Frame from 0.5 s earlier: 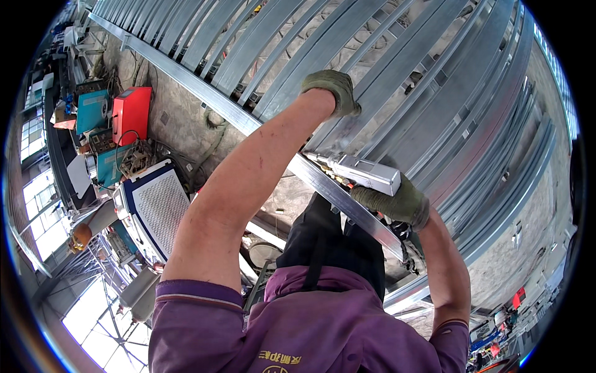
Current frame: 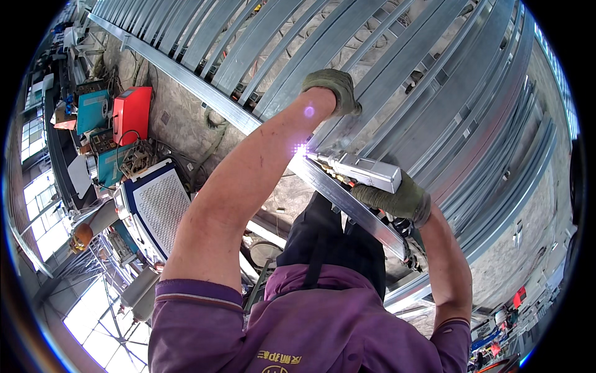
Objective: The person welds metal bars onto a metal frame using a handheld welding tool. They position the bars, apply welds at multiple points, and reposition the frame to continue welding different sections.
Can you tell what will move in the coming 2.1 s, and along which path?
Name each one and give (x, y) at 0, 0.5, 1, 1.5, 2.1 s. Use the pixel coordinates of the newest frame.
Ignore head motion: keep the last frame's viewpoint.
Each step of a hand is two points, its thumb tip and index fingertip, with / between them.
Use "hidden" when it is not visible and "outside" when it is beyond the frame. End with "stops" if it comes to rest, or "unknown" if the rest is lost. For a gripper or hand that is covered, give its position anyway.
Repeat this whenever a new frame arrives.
left hand: (357, 111)/(336, 97) (358, 113)/(337, 96) (359, 112)/(337, 95) (358, 112)/(338, 95) (354, 98)/(331, 93)
right hand: (357, 197)/(353, 172) (359, 200)/(356, 177) (360, 201)/(357, 179) (362, 202)/(360, 180) (366, 205)/(363, 181)

